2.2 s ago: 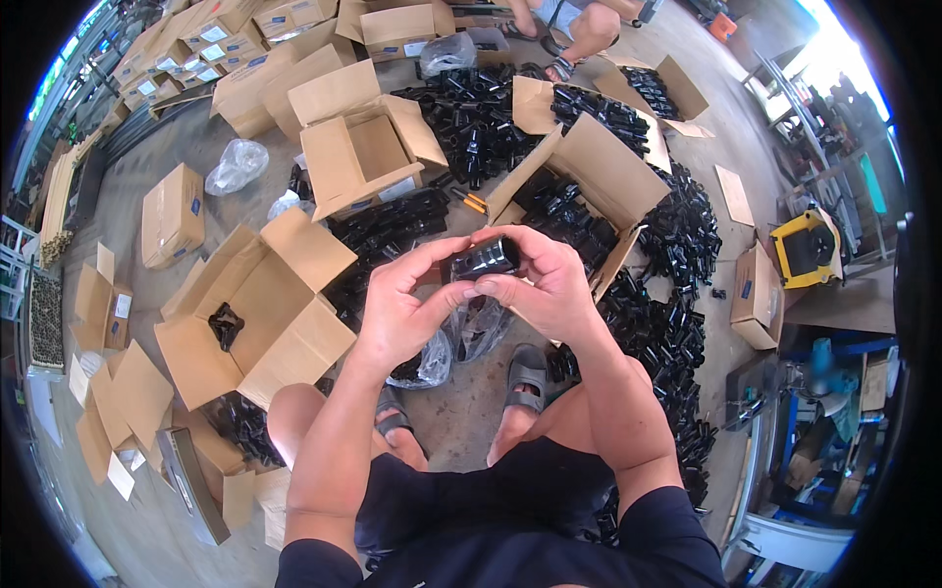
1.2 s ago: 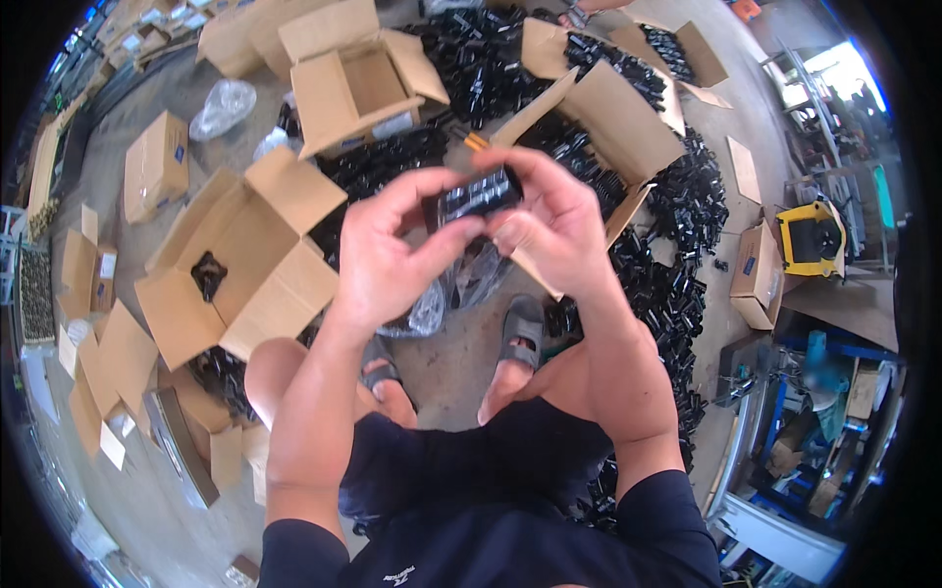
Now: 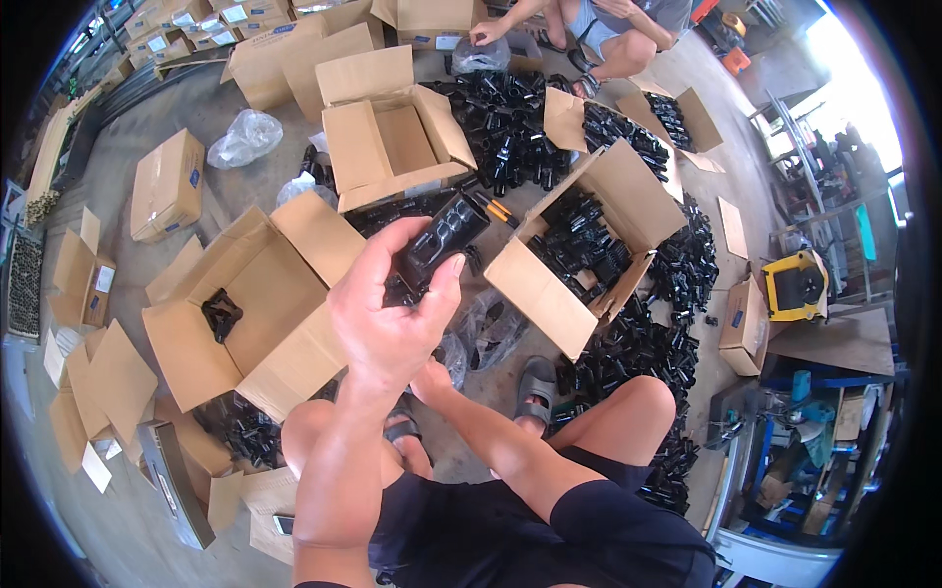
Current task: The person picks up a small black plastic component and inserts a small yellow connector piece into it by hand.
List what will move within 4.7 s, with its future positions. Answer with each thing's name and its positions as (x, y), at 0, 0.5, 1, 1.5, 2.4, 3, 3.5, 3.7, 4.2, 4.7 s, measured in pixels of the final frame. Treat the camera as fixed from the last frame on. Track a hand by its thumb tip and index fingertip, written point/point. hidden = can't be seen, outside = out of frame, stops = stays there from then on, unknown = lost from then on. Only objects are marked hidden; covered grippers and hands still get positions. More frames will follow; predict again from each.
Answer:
black L-shaped pipe joint: (442, 240) (461, 251) (473, 242) (471, 238) (515, 266) (506, 263) (524, 267) (524, 265) (529, 266) (504, 255)
small black nut: hidden hidden hidden (580, 218) (528, 278) (543, 245) hidden hidden hidden hidden
left hand: (450, 262)/(421, 227) (467, 266)/(440, 231) (473, 255)/(453, 223) (471, 252)/(462, 228) (505, 281)/(502, 248) (504, 279)/(490, 246) (520, 287)/(514, 255) (520, 286)/(511, 249) (513, 281)/(508, 257) (486, 255)/(480, 243)
right hand: (411, 371)/(413, 367) (401, 372)/(404, 368) (429, 357)/(428, 354) (590, 228)/(579, 214) (541, 279)/(542, 264) (547, 263)/(548, 243) (536, 275)/(529, 239) (538, 273)/(529, 239) (535, 266)/(529, 243) (597, 236)/(578, 221)

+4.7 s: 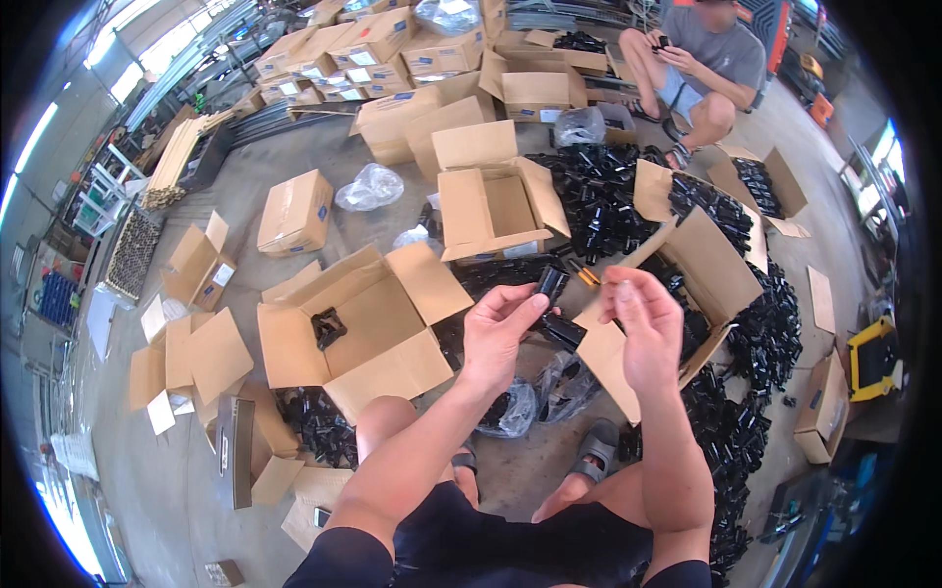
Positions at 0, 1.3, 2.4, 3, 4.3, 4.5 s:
black L-shaped pipe joint: (553, 301) (531, 300) (486, 276) (485, 286) (513, 283) (531, 300)
left hand: (537, 300)/(535, 291) (513, 295)/(514, 285) (465, 269)/(468, 263) (454, 255)/(458, 257) (490, 275)/(498, 269) (510, 290)/(516, 282)

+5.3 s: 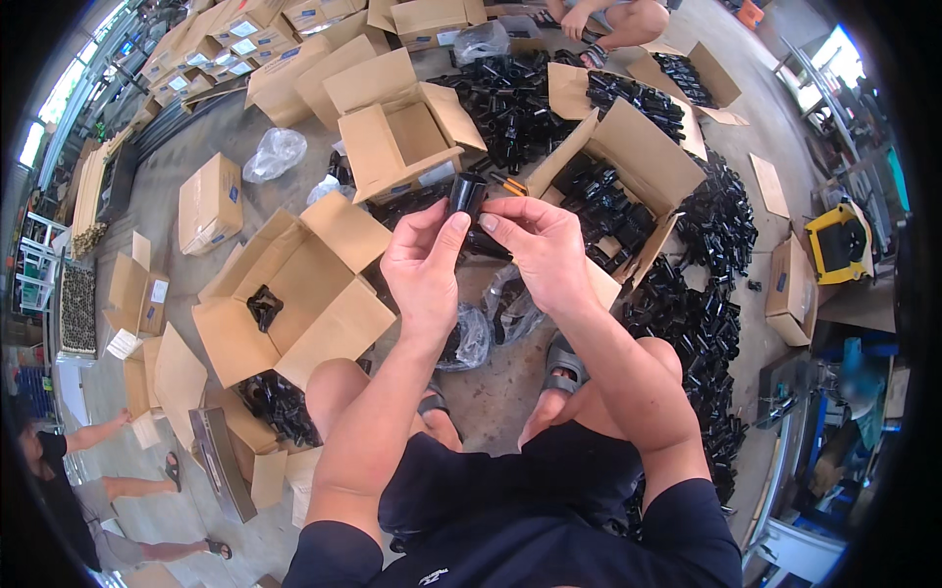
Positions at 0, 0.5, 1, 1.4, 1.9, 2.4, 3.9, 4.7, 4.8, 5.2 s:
black L-shaped pipe joint: (469, 209) (475, 204) (493, 207) (479, 201) (478, 211) (476, 210) (483, 205) stops
left hand: (460, 220)/(450, 206) (469, 220)/(461, 205) (482, 220)/(473, 205) (471, 223)/(463, 208) (469, 226)/(462, 212) (469, 225)/(460, 212) (475, 224)/(465, 209) stops
right hand: (488, 219)/(485, 208) (495, 216)/(490, 208) (510, 219)/(506, 216) (495, 225)/(494, 221) (495, 226)/(492, 227) (492, 226)/(493, 221) (499, 224)/(499, 219) stops

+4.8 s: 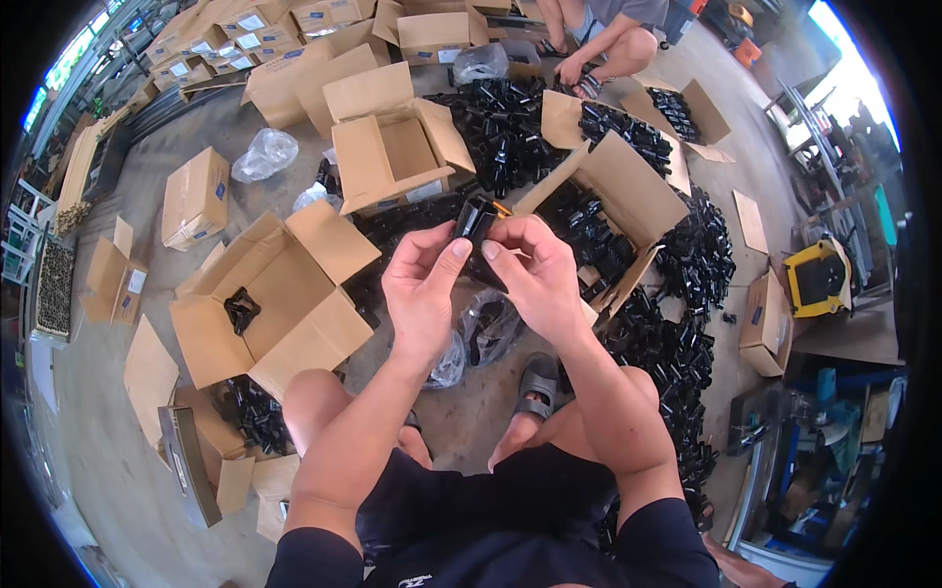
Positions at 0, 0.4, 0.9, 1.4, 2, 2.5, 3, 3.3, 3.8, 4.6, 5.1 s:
black L-shaped pipe joint: (474, 229) (478, 228) (481, 233) (478, 231) (482, 229) (454, 238) (574, 222) (668, 338) hidden hidden hidden
left hand: (461, 246)/(455, 229) (462, 244)/(458, 228) (469, 246)/(465, 230) (469, 245)/(463, 229) (470, 248)/(462, 233) (447, 234)/(442, 219) (455, 240)/(464, 228) (481, 259)/(490, 251) (493, 269)/(502, 264) (469, 335)/(442, 353) (451, 295)/(467, 331)
right hand: (492, 244)/(492, 245) (492, 246)/(495, 244) (499, 233)/(499, 228) (487, 252)/(490, 251) (486, 251)/(486, 251) (461, 266)/(466, 244) (581, 252)/(582, 238) (672, 348)/(677, 349) (558, 330)/(563, 325) (423, 405)/(435, 396) (434, 370)/(435, 366)

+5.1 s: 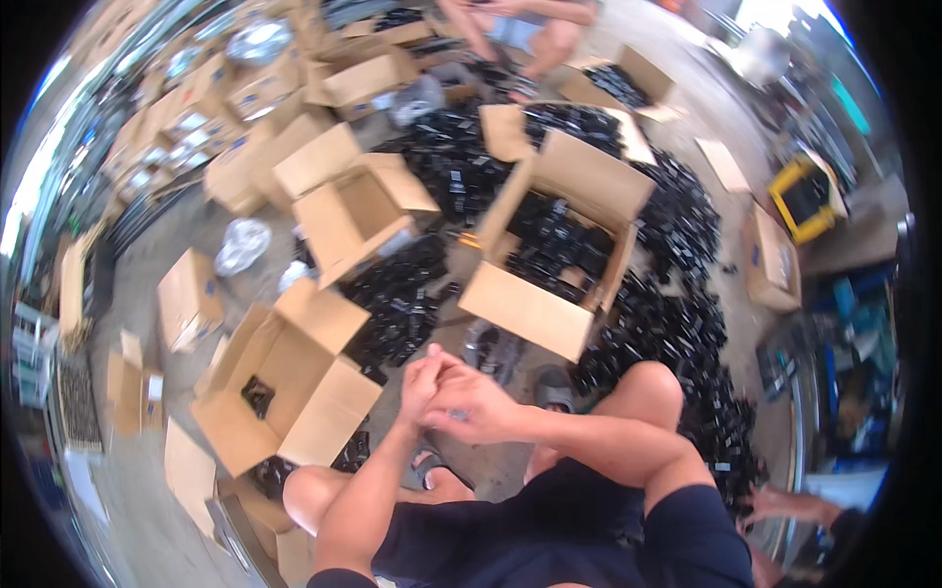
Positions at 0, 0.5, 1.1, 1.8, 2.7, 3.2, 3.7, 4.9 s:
left hand: (435, 344)/(460, 372) (489, 431)/(519, 398) (492, 402)/(495, 344) (401, 343)/(431, 318) (459, 342)/(443, 323) (467, 359)/(472, 336) (463, 345)/(473, 328) (438, 360)/(474, 359)
right hand: (433, 419)/(434, 415) (447, 457)/(406, 404) (443, 419)/(427, 383) (428, 453)/(419, 365) (428, 417)/(413, 396) (440, 409)/(422, 393) (428, 412)/(416, 374) (471, 320)/(459, 318)

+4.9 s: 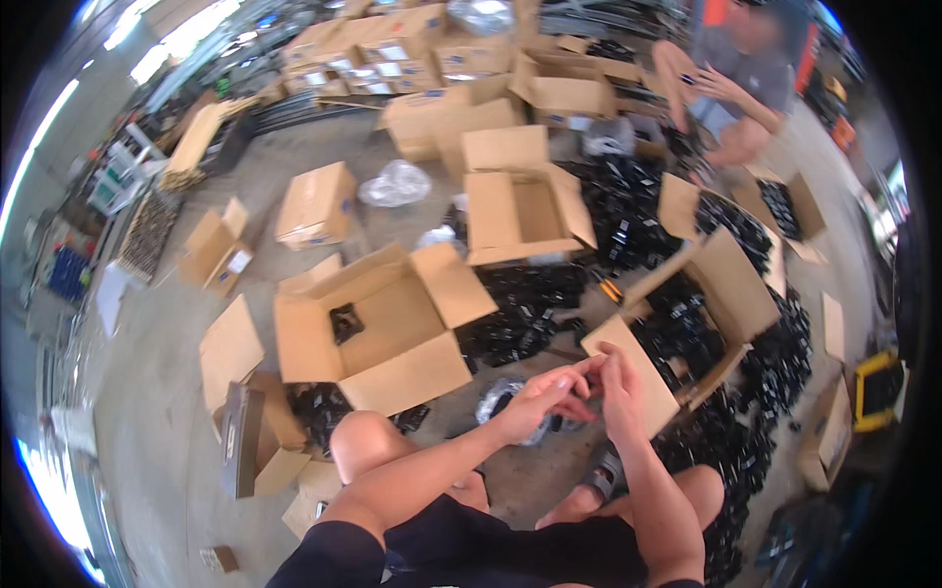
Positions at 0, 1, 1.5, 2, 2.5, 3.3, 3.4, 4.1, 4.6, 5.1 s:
black L-shaped joint half: (349, 320) (349, 320) (349, 320) (349, 320) (349, 320) (349, 320) (340, 319) (389, 323) (485, 409) (489, 390)
left hand: (564, 380)/(587, 394) (529, 368)/(534, 368) (472, 507)/(486, 469) (506, 504)/(495, 463) (505, 464)/(498, 450) (394, 338)/(383, 341) (365, 333)/(356, 332) (396, 337)/(386, 340) (482, 394)/(490, 387) (484, 367)/(495, 366)
right hand: (601, 359)/(587, 353) (519, 441)/(535, 420) (518, 450)/(528, 427) (532, 480)/(545, 457) (553, 471)/(565, 453) (575, 403)/(583, 387) (572, 404)/(577, 389) (566, 383)/(571, 380) (572, 349)/(582, 353) (564, 355)/(568, 360)

